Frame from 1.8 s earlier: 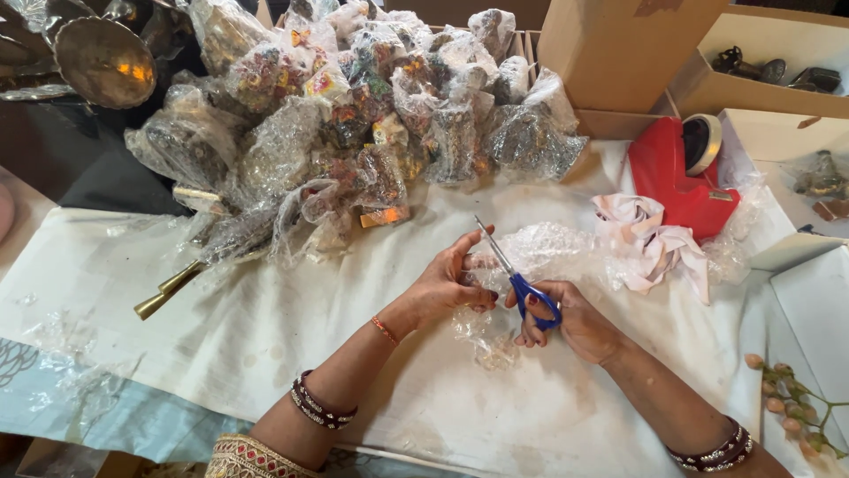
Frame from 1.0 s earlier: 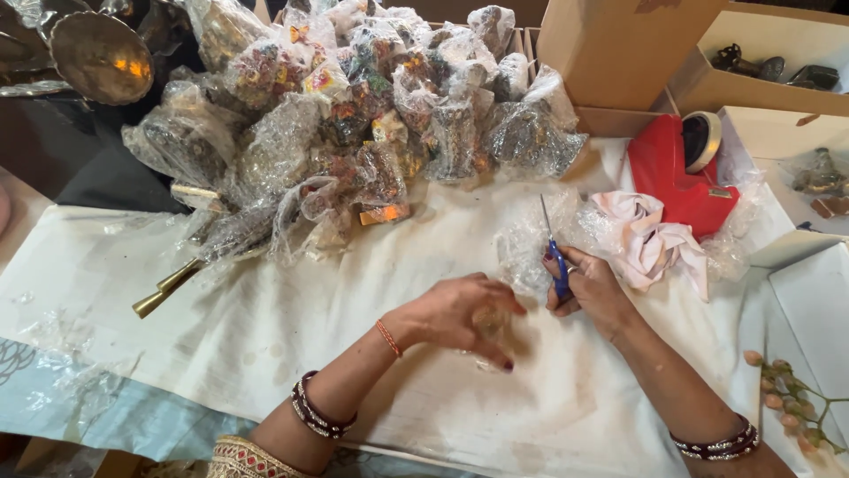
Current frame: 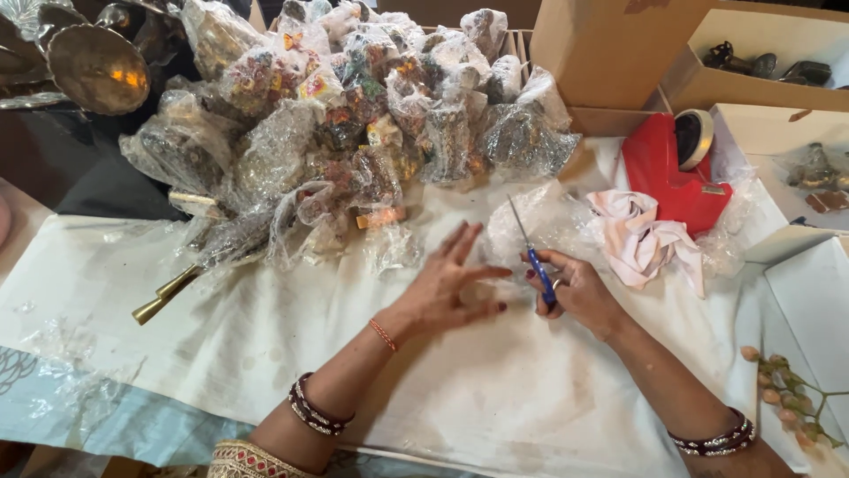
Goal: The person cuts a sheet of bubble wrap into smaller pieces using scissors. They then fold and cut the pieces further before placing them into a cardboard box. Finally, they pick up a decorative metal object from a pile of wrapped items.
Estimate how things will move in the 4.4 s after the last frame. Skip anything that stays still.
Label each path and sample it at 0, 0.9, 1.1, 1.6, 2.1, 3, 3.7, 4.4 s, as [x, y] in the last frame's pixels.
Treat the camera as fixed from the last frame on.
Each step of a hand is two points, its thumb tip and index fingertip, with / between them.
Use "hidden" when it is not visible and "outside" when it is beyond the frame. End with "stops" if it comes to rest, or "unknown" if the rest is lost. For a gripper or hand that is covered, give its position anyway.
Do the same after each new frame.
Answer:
blue-handled scissors: [533, 258] [560, 232] [553, 237] [552, 235] [551, 251] [555, 237] [509, 286] [513, 282]
clear bubble wrap sheet: [528, 228] [483, 234] [484, 232] [457, 229] [462, 233] [470, 232] [453, 220] [455, 221]
left hand: [500, 311]/[510, 272] [422, 222]/[425, 224] [458, 236]/[458, 220] [424, 250]/[412, 238] [490, 321]/[494, 279] [481, 314]/[481, 286] [435, 220]/[445, 240] [436, 223]/[452, 240]
right hand: [535, 284]/[523, 263] [552, 260]/[571, 228] [544, 262]/[559, 235] [550, 263]/[563, 236] [539, 275]/[545, 236] [554, 268]/[561, 237] [521, 313]/[516, 281] [522, 313]/[521, 280]

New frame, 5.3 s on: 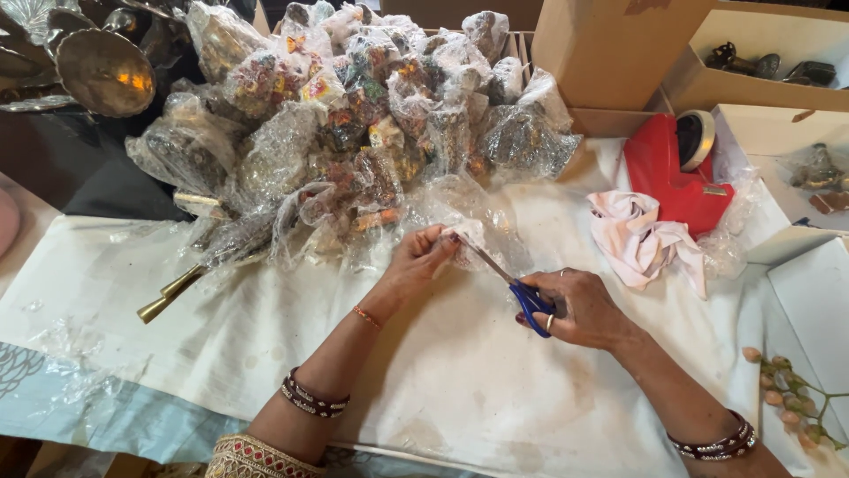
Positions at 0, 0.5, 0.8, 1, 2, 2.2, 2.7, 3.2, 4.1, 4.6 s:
blue-handled scissors: [515, 285] [513, 286] [512, 286] [511, 285] [557, 265] [533, 255] [564, 236] [527, 256] [513, 273] [572, 225]
clear bubble wrap sheet: [462, 223] [462, 223] [462, 223] [461, 223] [481, 242] [478, 252] [504, 259] [504, 303] [493, 308] [474, 273]
left hand: [455, 239]/[461, 251] [463, 250]/[470, 259] [464, 253]/[466, 262] [465, 252]/[465, 263] [513, 316]/[525, 304] [507, 316]/[514, 316] [462, 270]/[456, 254] [480, 299]/[481, 260] [459, 252]/[470, 232] [410, 234]/[418, 206]
right hand: [531, 321]/[523, 285] [529, 323]/[519, 282] [528, 321]/[517, 286] [531, 317]/[515, 284] [535, 284]/[551, 240] [537, 285]/[533, 253] [551, 263]/[568, 242] [524, 286]/[538, 250] [517, 302]/[523, 265] [563, 254]/[586, 226]

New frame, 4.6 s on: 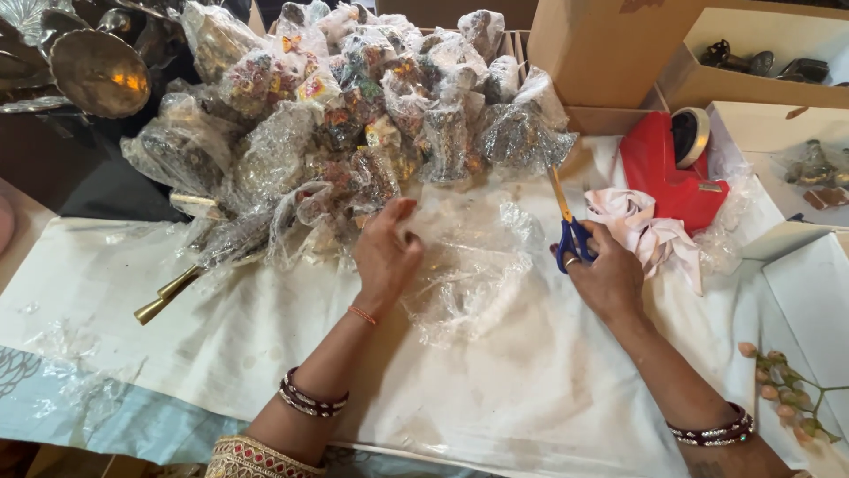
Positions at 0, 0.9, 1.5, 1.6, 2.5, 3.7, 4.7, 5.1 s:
blue-handled scissors: [568, 224] [594, 233] [604, 233] stops
clear bubble wrap sheet: [471, 272] [487, 280] [489, 279] [488, 279] [489, 273] [511, 283] [506, 282] [500, 281]
left hand: [407, 234]/[415, 206] [494, 342]/[510, 282] [499, 343]/[511, 281] [499, 342]/[512, 281] [474, 283]/[459, 239] [454, 260]/[468, 243] [455, 250]/[445, 211] [452, 257]/[454, 219]
right hand: [559, 253]/[582, 226] [607, 260]/[621, 237] [629, 254]/[633, 249] [633, 251]/[632, 245] [535, 282]/[532, 246] [511, 324]/[509, 263] stops

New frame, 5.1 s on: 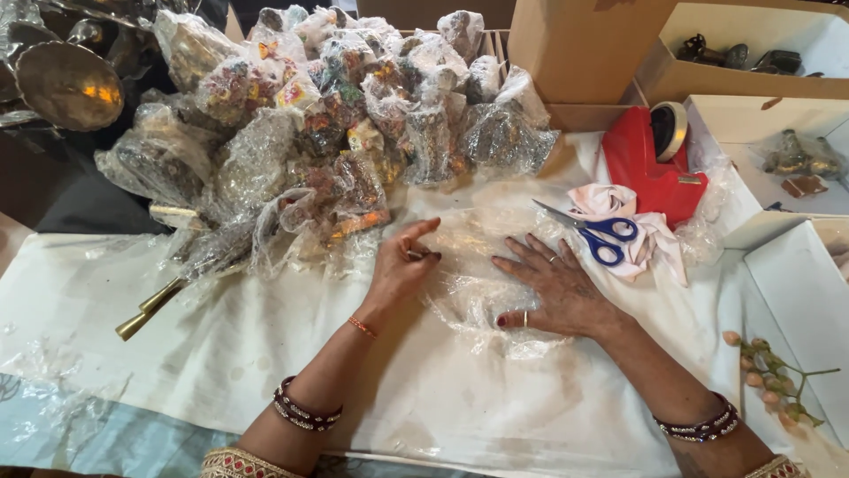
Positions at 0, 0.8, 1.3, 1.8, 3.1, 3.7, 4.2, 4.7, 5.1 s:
clear bubble wrap sheet: [484, 281] [475, 286] [505, 316] [504, 323] [503, 325] [510, 343] [483, 320] [485, 311] [482, 294]
left hand: [436, 259]/[436, 221] [418, 238]/[407, 216] [482, 295]/[494, 263] [496, 303]/[498, 270] [476, 269]/[477, 266] [480, 283]/[483, 290] [430, 233]/[437, 240] [427, 232]/[438, 236] [422, 231]/[431, 229]
right hand: [500, 326]/[496, 258] [498, 331]/[489, 271] [504, 292]/[499, 262] [511, 291]/[500, 269] [517, 276]/[519, 278] [505, 289]/[515, 286] [524, 263]/[535, 258] [549, 240]/[559, 231] [492, 327]/[489, 260]

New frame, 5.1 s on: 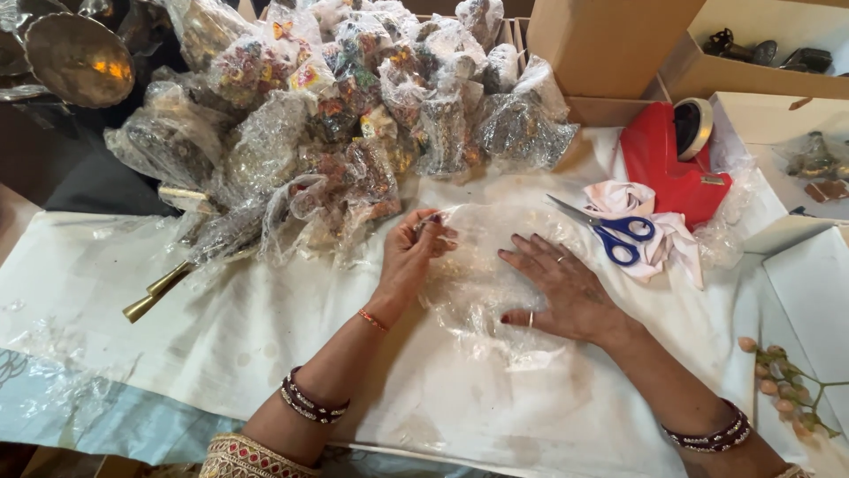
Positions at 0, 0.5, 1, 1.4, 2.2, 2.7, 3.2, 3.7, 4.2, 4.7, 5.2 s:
clear bubble wrap sheet: [494, 285] [520, 254] [520, 251] [517, 252] [505, 261] [497, 280] [490, 275] [492, 288] [493, 277] [483, 269] [518, 283]
left hand: [434, 219]/[443, 217] [486, 282]/[493, 261] [489, 292]/[492, 285] [442, 252]/[449, 257] [465, 283]/[454, 262] [481, 302]/[476, 281] [444, 248]/[428, 236] [450, 237]/[427, 213] [435, 235]/[434, 235] [408, 217]/[412, 207] [491, 283]/[501, 271]
right hand: [503, 319]/[502, 251] [526, 282]/[547, 223] [520, 296]/[521, 244] [519, 291]/[524, 241] [511, 323]/[505, 251] [505, 318]/[499, 255] [505, 323]/[497, 260] [505, 329]/[497, 301] [501, 321]/[498, 294] [516, 286]/[521, 280] [529, 267]/[530, 233]

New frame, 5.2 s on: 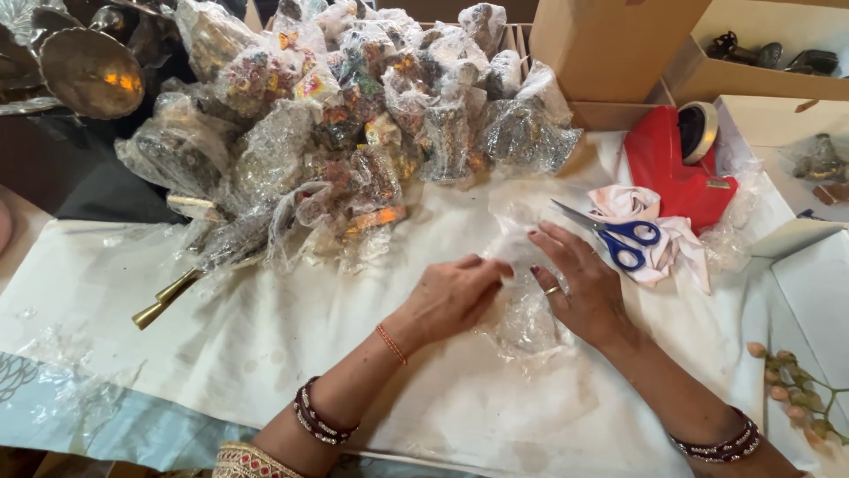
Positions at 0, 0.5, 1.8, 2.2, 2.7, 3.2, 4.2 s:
clear bubble wrap sheet: [524, 285] [524, 301] [524, 326] [530, 340] [528, 340] [522, 331] [532, 341]
left hand: [497, 285]/[507, 273] [500, 306]/[511, 302] [491, 254]/[477, 267] [513, 283]/[512, 275] [515, 286]/[519, 239] [496, 264]/[487, 261] [505, 281]/[496, 279]
right hand: [535, 269]/[536, 235] [536, 285]/[510, 273] [537, 269]/[555, 272] [528, 286]/[535, 278] [531, 291]/[528, 279] [538, 274]/[547, 267] [527, 278]/[543, 266]

